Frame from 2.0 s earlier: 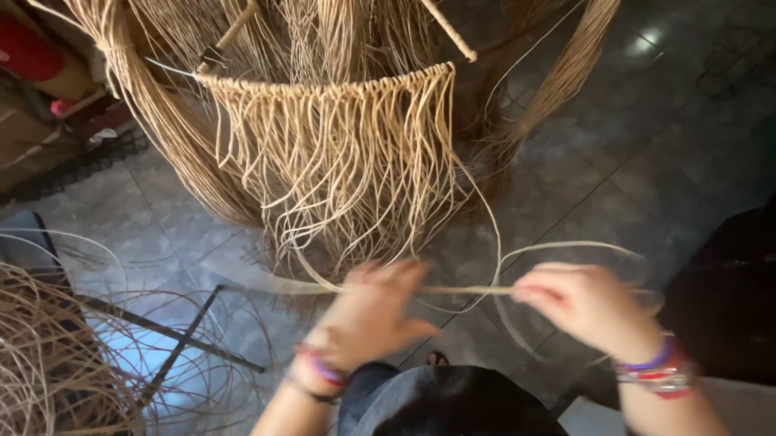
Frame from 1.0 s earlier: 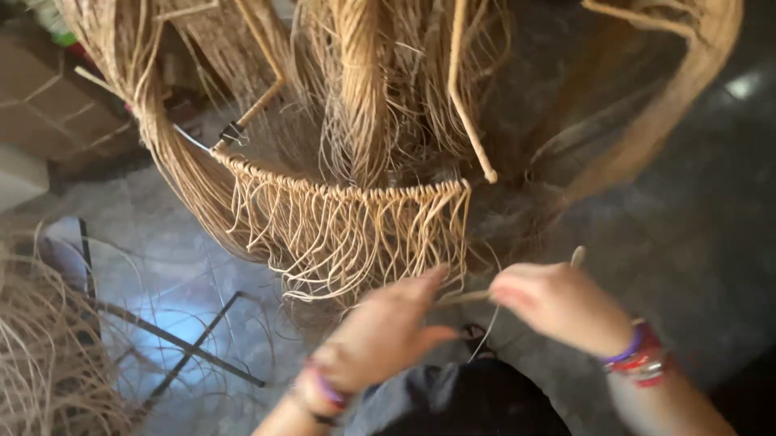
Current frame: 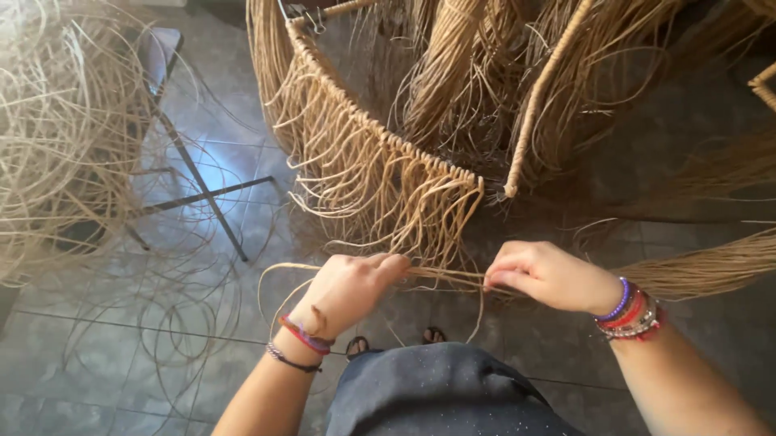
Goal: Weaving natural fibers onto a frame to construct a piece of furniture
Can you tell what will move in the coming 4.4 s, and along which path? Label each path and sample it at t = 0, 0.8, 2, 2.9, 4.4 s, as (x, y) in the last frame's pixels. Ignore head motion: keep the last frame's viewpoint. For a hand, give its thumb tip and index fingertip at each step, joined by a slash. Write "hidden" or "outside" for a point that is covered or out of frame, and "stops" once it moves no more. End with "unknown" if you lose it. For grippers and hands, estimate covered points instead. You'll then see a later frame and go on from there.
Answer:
tan fiber strand: (446, 275) (487, 247) (478, 252) (491, 215) (501, 224)
left hand: (397, 273)/(398, 271) (440, 293)/(460, 282) (479, 297)/(456, 302) (465, 242)/(461, 250) (402, 194)/(404, 163)
right hand: (494, 275)/(491, 285) (548, 238)/(524, 234) (495, 255)/(475, 239) (498, 235)/(493, 254) (499, 242)/(484, 251)

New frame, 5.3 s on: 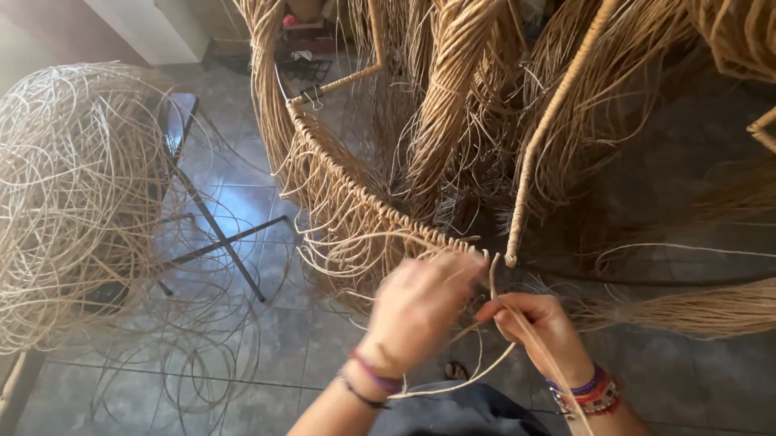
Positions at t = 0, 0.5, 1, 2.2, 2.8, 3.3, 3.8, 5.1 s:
tan fiber strand: (493, 288) (469, 272) (472, 293) (479, 285) (471, 266) hidden hidden hidden
left hand: (437, 283)/(455, 280) (459, 306)/(463, 278) (444, 228)/(454, 273) (463, 336)/(470, 371) (490, 311)/(474, 323) (308, 349)/(327, 342) (72, 380)/(85, 375) (25, 246)/(33, 237)
right hand: (494, 308)/(477, 321) (466, 295)/(466, 317) (492, 302)/(487, 296) (468, 337)/(462, 313) (500, 267)/(497, 254) (361, 360)/(350, 350) (123, 392)/(106, 380) (86, 209)/(87, 210)

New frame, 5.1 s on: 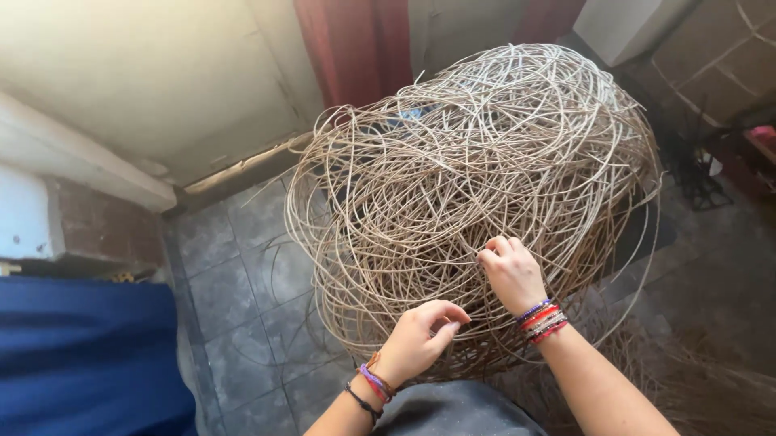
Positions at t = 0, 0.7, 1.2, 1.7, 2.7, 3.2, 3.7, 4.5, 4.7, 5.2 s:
tan fiber strand: (483, 252) (481, 322) (477, 283) (536, 318) (542, 328) (591, 394) outside outside outside outside
left hand: (455, 324)/(467, 321) (490, 269)/(520, 277) (526, 302)/(554, 302) (434, 244)/(451, 255) (468, 241)/(484, 256) (512, 310)/(515, 334) outside outside outside outside
right hand: (485, 259)/(484, 259) (500, 345)/(502, 350) (508, 345)/(526, 314) (578, 363)/(561, 373) (566, 345)/(554, 344) (607, 413)/(589, 412) outside outside outside outside

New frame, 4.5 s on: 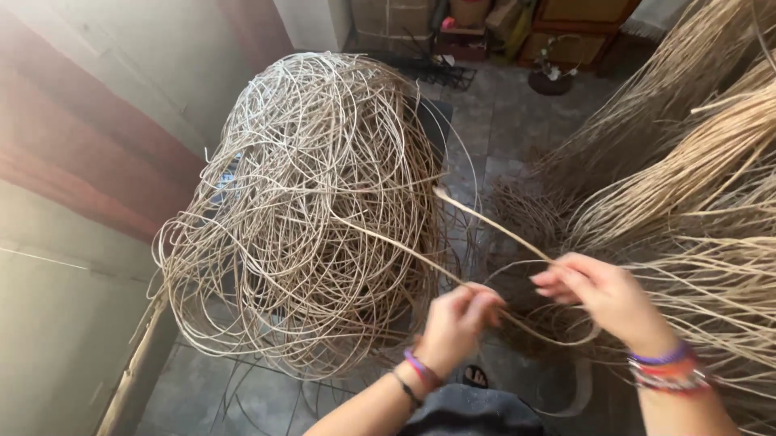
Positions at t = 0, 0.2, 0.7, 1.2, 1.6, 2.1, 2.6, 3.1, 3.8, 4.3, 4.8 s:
tan fiber strand: (540, 335) (480, 285) (520, 295) (556, 336) (649, 402) outside outside outside outside outside outside
left hand: (495, 298)/(501, 307) (541, 334)/(531, 349) (486, 277)/(500, 282) (535, 290)/(554, 312) (644, 335)/(672, 349) outside outside outside outside outside outside
right hand: (556, 273)/(538, 281) (498, 274)/(490, 283) (540, 314)/(529, 315) (578, 360)/(559, 364) (649, 431)/(616, 429) outside outside outside outside outside outside

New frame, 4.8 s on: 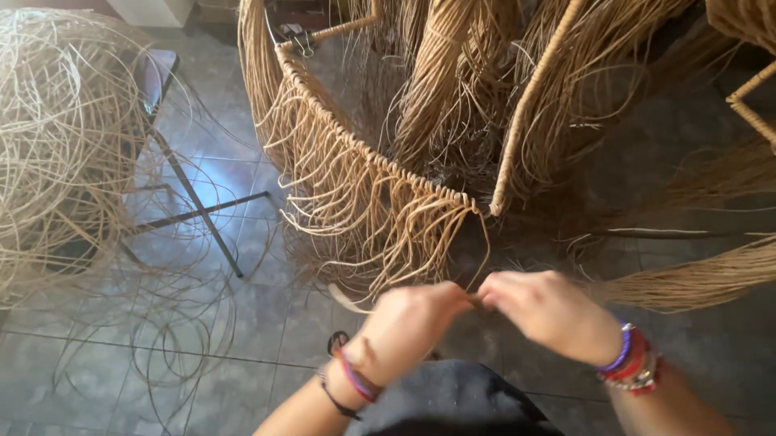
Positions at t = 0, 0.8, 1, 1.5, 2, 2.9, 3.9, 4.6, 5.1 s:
tan fiber strand: (475, 298) (451, 282) (465, 292) (460, 165) (485, 215) (490, 230) (481, 243) stops
left hand: (468, 306)/(455, 310) (409, 286)/(410, 290) (422, 305)/(421, 289) (490, 257)/(475, 206) (481, 234)/(476, 235) (476, 206)/(462, 189) (387, 215)/(413, 199) (431, 217)/(452, 204) (352, 203)/(371, 189)
right hand: (488, 304)/(494, 310) (501, 285)/(501, 294) (504, 280)/(502, 286) (493, 173)/(485, 170) (489, 215)/(486, 183) (502, 248)/(497, 230) (483, 264)/(466, 271) (486, 272)/(471, 276) (486, 268)/(461, 270)

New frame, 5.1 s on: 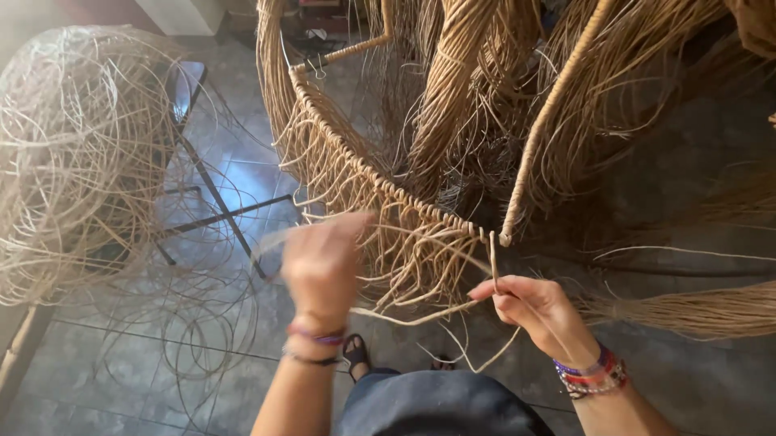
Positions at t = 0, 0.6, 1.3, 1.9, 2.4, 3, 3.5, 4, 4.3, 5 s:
tan fiber strand: (493, 274) (479, 271) (489, 274) (491, 251) (488, 268) (466, 265) (456, 246) hidden hidden hidden
left hand: (362, 228)/(381, 215) (397, 270)/(383, 241) (440, 182)/(448, 234) (429, 142)/(443, 191) (469, 292)/(471, 285) (462, 306)/(452, 324) (453, 295)/(454, 297) (239, 282)/(259, 278) (78, 268)/(96, 263) outside
right hand: (498, 294)/(473, 294) (477, 289)/(455, 293) (499, 287)/(503, 290) (503, 292)/(486, 284) (483, 319)/(472, 299) (492, 254)/(484, 222) (493, 248)/(487, 219) (281, 304)/(264, 280) (124, 302)/(105, 277) (12, 195)/outside

